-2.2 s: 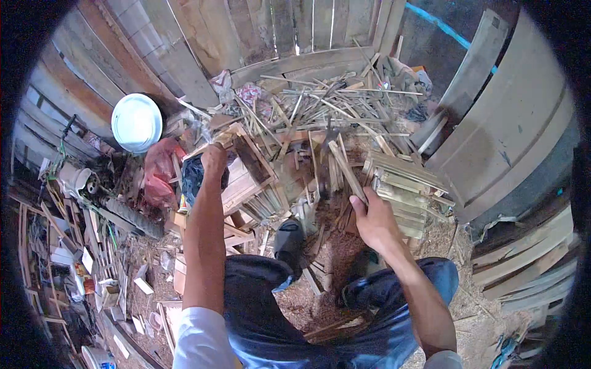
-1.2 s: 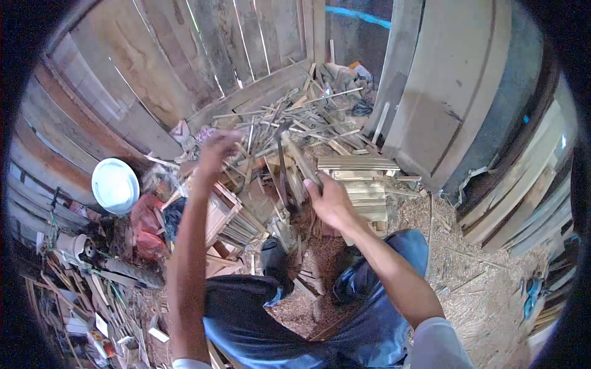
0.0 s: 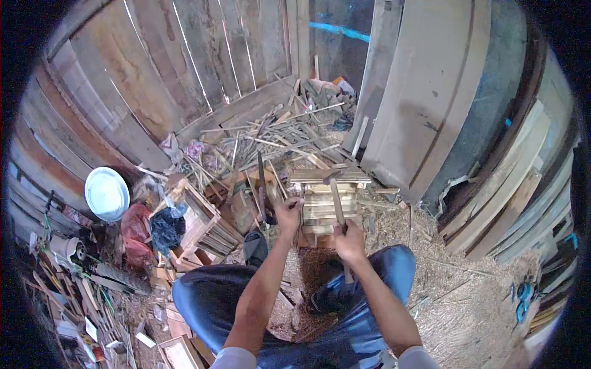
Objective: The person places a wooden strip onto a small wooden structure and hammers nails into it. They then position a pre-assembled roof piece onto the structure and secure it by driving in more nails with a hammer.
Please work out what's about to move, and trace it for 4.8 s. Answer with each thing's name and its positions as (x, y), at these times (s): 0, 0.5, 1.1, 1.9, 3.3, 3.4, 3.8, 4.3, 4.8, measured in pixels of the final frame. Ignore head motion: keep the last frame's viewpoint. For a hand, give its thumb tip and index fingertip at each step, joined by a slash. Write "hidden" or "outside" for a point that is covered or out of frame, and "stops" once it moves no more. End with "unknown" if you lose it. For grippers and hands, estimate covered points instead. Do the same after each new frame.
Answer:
wooden-handled hammer: (338, 205) (330, 204) (323, 202) (320, 209) (320, 211) (321, 208) (323, 201) (321, 209) (325, 204)
right hand: (337, 222)/(341, 223) (331, 223)/(335, 226) (326, 224)/(332, 221) (325, 230)/(332, 226) stops

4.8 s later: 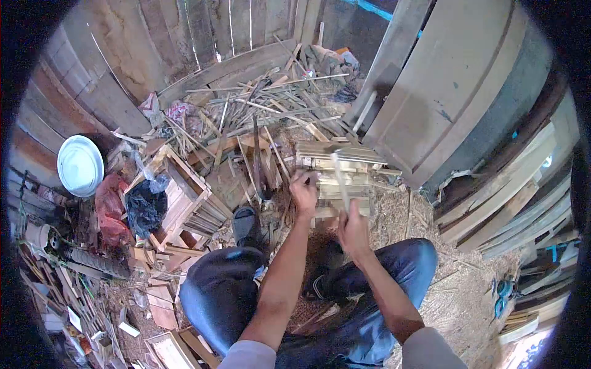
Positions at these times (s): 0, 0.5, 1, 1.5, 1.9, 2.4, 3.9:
wooden-handled hammer: (343, 184) (332, 191) (335, 191) (336, 185) (339, 185) (337, 187) (334, 192)

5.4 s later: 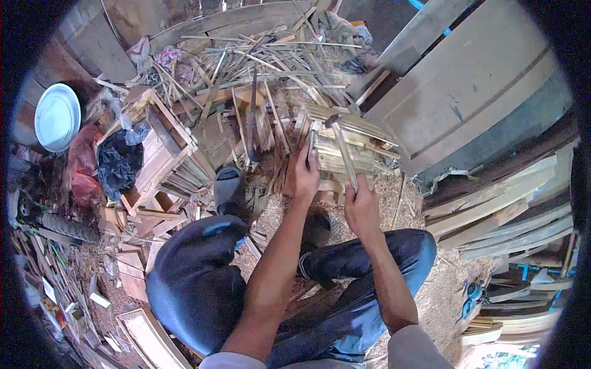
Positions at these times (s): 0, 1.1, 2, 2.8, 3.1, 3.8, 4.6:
wooden-handled hammer: (345, 155) (346, 163) (351, 164) (358, 160) (366, 157) (345, 167) (351, 162)

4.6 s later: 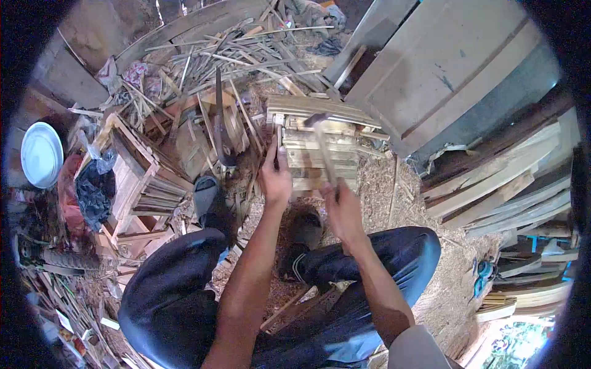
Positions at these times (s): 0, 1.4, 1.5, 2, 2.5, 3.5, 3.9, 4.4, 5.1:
wooden-handled hammer: (326, 155) (312, 157) (314, 149) (314, 158) (315, 152) (316, 158) (325, 151) (318, 163) (306, 89)
left hand: (282, 147)/(274, 136) (282, 146)/(276, 138) (282, 147)/(276, 137) (282, 146)/(274, 136) (280, 146)/(274, 135) (283, 147)/(276, 136) (283, 146)/(276, 135) (285, 145)/(278, 135) (301, 154)/(283, 145)
right hand: (325, 182)/(332, 184) (323, 189)/(331, 186) (323, 182)/(331, 186) (327, 181)/(335, 183) (325, 181)/(334, 183) (323, 182)/(332, 183) (325, 185)/(333, 183) (326, 186)/(333, 173) (302, 115)/(313, 114)

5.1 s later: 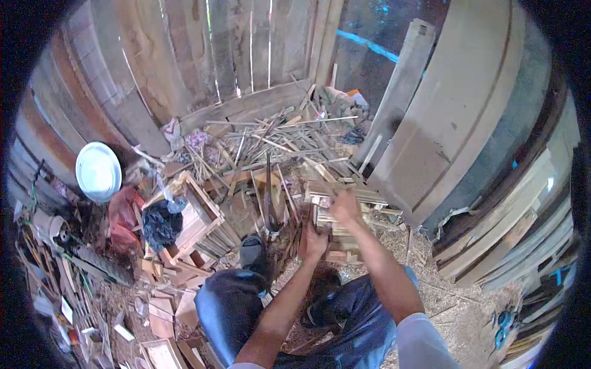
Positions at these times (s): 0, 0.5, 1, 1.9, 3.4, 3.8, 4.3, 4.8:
wooden-handled hammer: (330, 179) (344, 176) (362, 179) (378, 191) (395, 181) (376, 204) (359, 205) (390, 199)
small slatted wooden house with gabled roof: (342, 220) (342, 224) (345, 225) (339, 216) (353, 221) (327, 221) (315, 217) (342, 231)
left hand: (327, 225)/(314, 219) (361, 233)/(341, 226) (346, 234)/(340, 228) (295, 210)/(293, 222) (338, 224)/(319, 208) (310, 226)/(302, 214) (322, 220)/(322, 219) (327, 193)/(328, 191)
right hand: (327, 197)/(334, 197) (340, 193)/(357, 189) (368, 198)/(379, 194) (387, 205)/(390, 199) (395, 199)/(399, 201) (365, 202)/(361, 209) (344, 215)/(346, 220) (378, 210)/(375, 217)

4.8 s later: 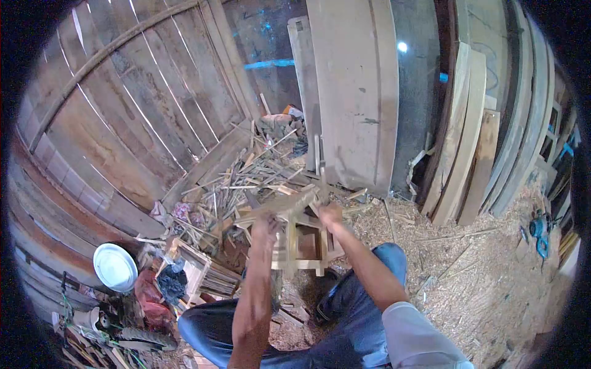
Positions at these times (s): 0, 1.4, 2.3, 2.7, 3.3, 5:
wooden-handled hammer: (324, 187) (274, 207) (328, 183) (340, 195) (350, 202) (314, 206)
small slatted wooden house with gabled roof: (294, 232) (268, 238) (289, 221) (311, 224) (310, 227) (302, 228)
left hand: (264, 208)/(268, 207) (273, 255)/(265, 251) (276, 207)/(277, 208) (293, 218)/(298, 220) (297, 223)/(287, 227) (304, 252)/(303, 240)
right hand: (315, 201)/(321, 208) (280, 219)/(280, 211) (322, 198)/(331, 198) (335, 209)/(340, 208) (342, 217)/(344, 217) (322, 214)/(328, 207)

